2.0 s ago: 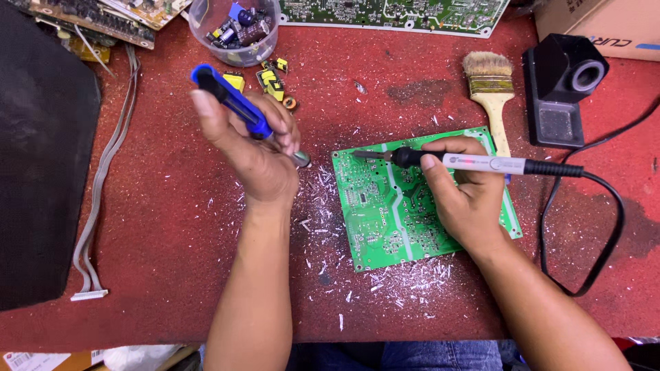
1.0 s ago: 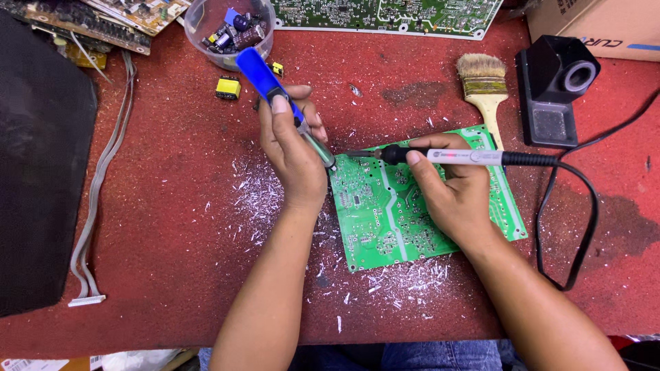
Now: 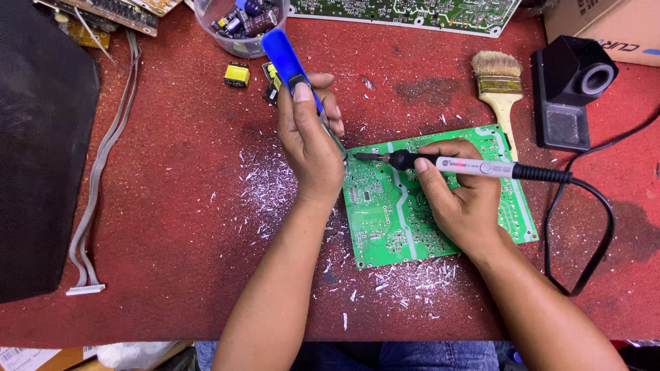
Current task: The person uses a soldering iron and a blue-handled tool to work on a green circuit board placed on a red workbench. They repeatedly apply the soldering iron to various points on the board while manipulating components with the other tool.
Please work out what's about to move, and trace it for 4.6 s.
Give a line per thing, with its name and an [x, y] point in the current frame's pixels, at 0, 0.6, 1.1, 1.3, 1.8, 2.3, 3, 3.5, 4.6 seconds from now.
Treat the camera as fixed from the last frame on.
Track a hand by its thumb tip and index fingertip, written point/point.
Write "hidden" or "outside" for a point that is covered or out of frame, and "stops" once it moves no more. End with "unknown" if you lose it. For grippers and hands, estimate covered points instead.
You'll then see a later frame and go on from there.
blue desoldering pump: [307, 97] [309, 98] [310, 97] [310, 95] [288, 99] [292, 102] [369, 103] [248, 113] [299, 100]
soldering iron: [461, 165] [456, 168] [454, 167] [455, 167] [460, 168] [466, 155] [481, 151] [479, 154] [456, 165]
left hand: [299, 90]/[327, 83] [300, 90]/[329, 85] [303, 90]/[331, 86] [302, 90]/[330, 84] [274, 96]/[305, 81] [274, 96]/[301, 83] [381, 112]/[377, 85] [181, 98]/[268, 123] [290, 93]/[314, 82]
right hand: [423, 161]/[425, 152] [414, 163]/[419, 153] [413, 162]/[416, 152] [411, 162]/[414, 151] [417, 164]/[419, 153] [430, 153]/[427, 151] [446, 144]/[444, 140] [444, 147]/[441, 143] [418, 160]/[424, 148]

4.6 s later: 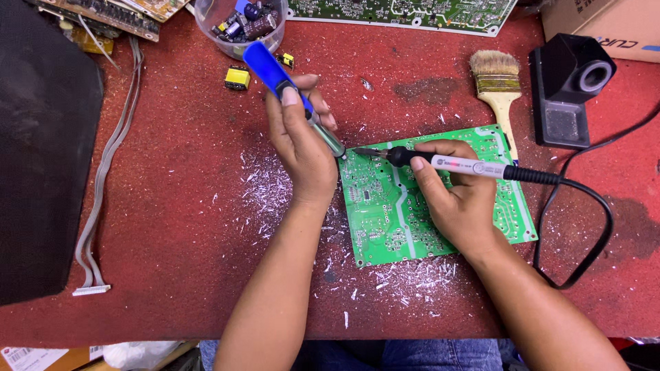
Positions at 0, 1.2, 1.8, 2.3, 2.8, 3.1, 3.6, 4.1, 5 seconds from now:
soldering iron: [456, 164] [458, 154] [452, 171] [458, 176] [453, 178] [453, 179] [450, 183] stops
right hand: [418, 159]/[424, 147] [426, 148]/[424, 141] [415, 164]/[412, 154] [422, 168]/[421, 158] [417, 171]/[418, 160] [415, 171]/[417, 160] [411, 174]/[414, 164] stops

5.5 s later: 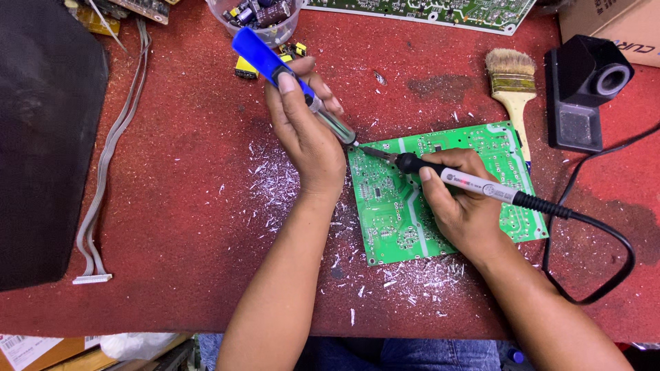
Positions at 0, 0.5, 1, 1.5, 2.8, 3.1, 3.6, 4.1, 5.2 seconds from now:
blue desoldering pump: [297, 89] [310, 89] [315, 75] [262, 99] [301, 88] stops
soldering iron: [464, 180] [481, 168] [493, 161] [516, 156] [465, 175] [467, 176] [456, 187] [452, 190] [461, 181]
left hand: [282, 83]/[307, 66] [295, 83]/[320, 68] [333, 76]/[327, 46] [229, 82]/[267, 72] [292, 84]/[308, 64] [292, 83]/[307, 63] [295, 85]/[311, 65] [293, 85]/[312, 67] [285, 84]/[303, 63]
right hand: [426, 172]/[430, 159] [446, 158]/[449, 152] [462, 148]/[459, 145] [487, 141]/[482, 138] [433, 168]/[436, 153] [432, 168]/[434, 156] [415, 177]/[422, 164] [410, 176]/[419, 167] [426, 171]/[432, 160]

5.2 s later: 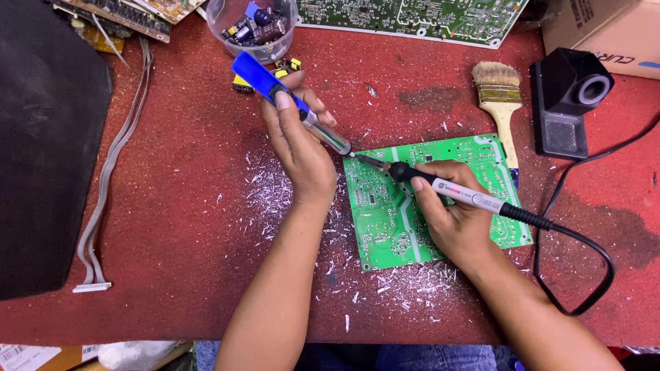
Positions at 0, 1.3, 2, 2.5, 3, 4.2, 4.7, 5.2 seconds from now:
blue desoldering pump: [295, 105] [268, 111] [258, 112] [275, 100] [263, 79] [287, 114] [320, 117] [329, 115]
soldering iron: [453, 190] [478, 183] [484, 182] [493, 179] [497, 181] [514, 174] [496, 158] [491, 158]
left hand: [282, 101]/[300, 81] [225, 105]/[288, 97] [233, 90]/[224, 55] [244, 90]/[265, 58] [272, 79]/[236, 35] [256, 103]/[296, 90] [304, 108]/[338, 99] [320, 107]/[349, 103]
right hand: [419, 181]/[425, 170] [442, 173]/[449, 163] [448, 171]/[450, 160] [457, 167]/[461, 155] [458, 168]/[462, 155] [477, 160]/[473, 156] [476, 147]/[465, 153] [468, 148]/[458, 153]

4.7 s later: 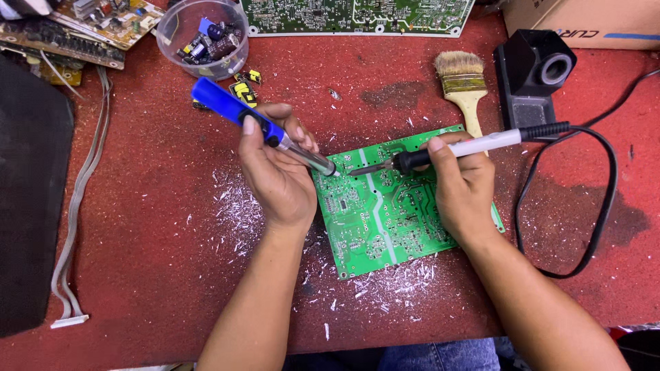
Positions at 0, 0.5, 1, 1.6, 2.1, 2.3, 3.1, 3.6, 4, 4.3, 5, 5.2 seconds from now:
blue desoldering pump: [268, 130] [276, 127] [275, 127] [277, 129] [275, 129] [276, 129] [279, 128] [284, 129] [286, 130] [287, 130] [282, 130] [279, 130]
soldering iron: [460, 149] [455, 150] [454, 152] [455, 157] [452, 168] [453, 169] [453, 168] [452, 173] [452, 175] [449, 185] [449, 182] [453, 167]
left hand: [248, 123]/[285, 110] [264, 121]/[297, 113] [265, 121]/[296, 113] [269, 122]/[299, 114] [263, 124]/[297, 114] [263, 124]/[297, 114] [270, 124]/[302, 113] [278, 124]/[308, 116] [281, 124]/[311, 116] [283, 124]/[312, 116] [274, 125]/[307, 115] [268, 125]/[301, 116]
right hand: [439, 141]/[430, 148] [432, 142]/[423, 148] [431, 145]/[421, 150] [421, 153]/[417, 157] [411, 165]/[410, 161] [410, 167]/[409, 162] [410, 166]/[411, 162] [405, 168]/[407, 164] [403, 171]/[406, 165] [397, 179]/[404, 171] [399, 176]/[404, 169] [410, 167]/[411, 161]

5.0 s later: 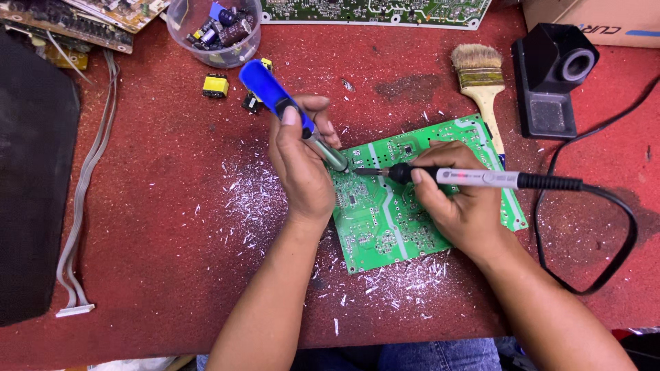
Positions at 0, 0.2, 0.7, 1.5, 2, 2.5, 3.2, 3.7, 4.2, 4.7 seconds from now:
blue desoldering pump: [296, 118] [293, 119] [303, 119] [256, 120] [247, 117] [286, 116] [298, 116] stops
soldering iron: [465, 177] [469, 162] [479, 146] [481, 145] [477, 148] [477, 148] [469, 163] [469, 171] [472, 166] [474, 161]
left hand: [289, 113]/[321, 104] [282, 113]/[315, 105] [294, 119]/[327, 108] [185, 141]/[282, 122] [228, 100]/[232, 80] [268, 109]/[296, 90] [293, 109]/[312, 94] [293, 109]/[313, 94] [288, 110]/[308, 93] [287, 113]/[306, 95]
right hand: [413, 170]/[418, 163] [424, 161]/[425, 156] [441, 142]/[437, 142] [444, 140]/[443, 142] [439, 143]/[432, 153] [438, 144]/[430, 157] [426, 163]/[423, 157] [426, 173]/[422, 163] [429, 171]/[424, 161] [432, 167]/[426, 157]

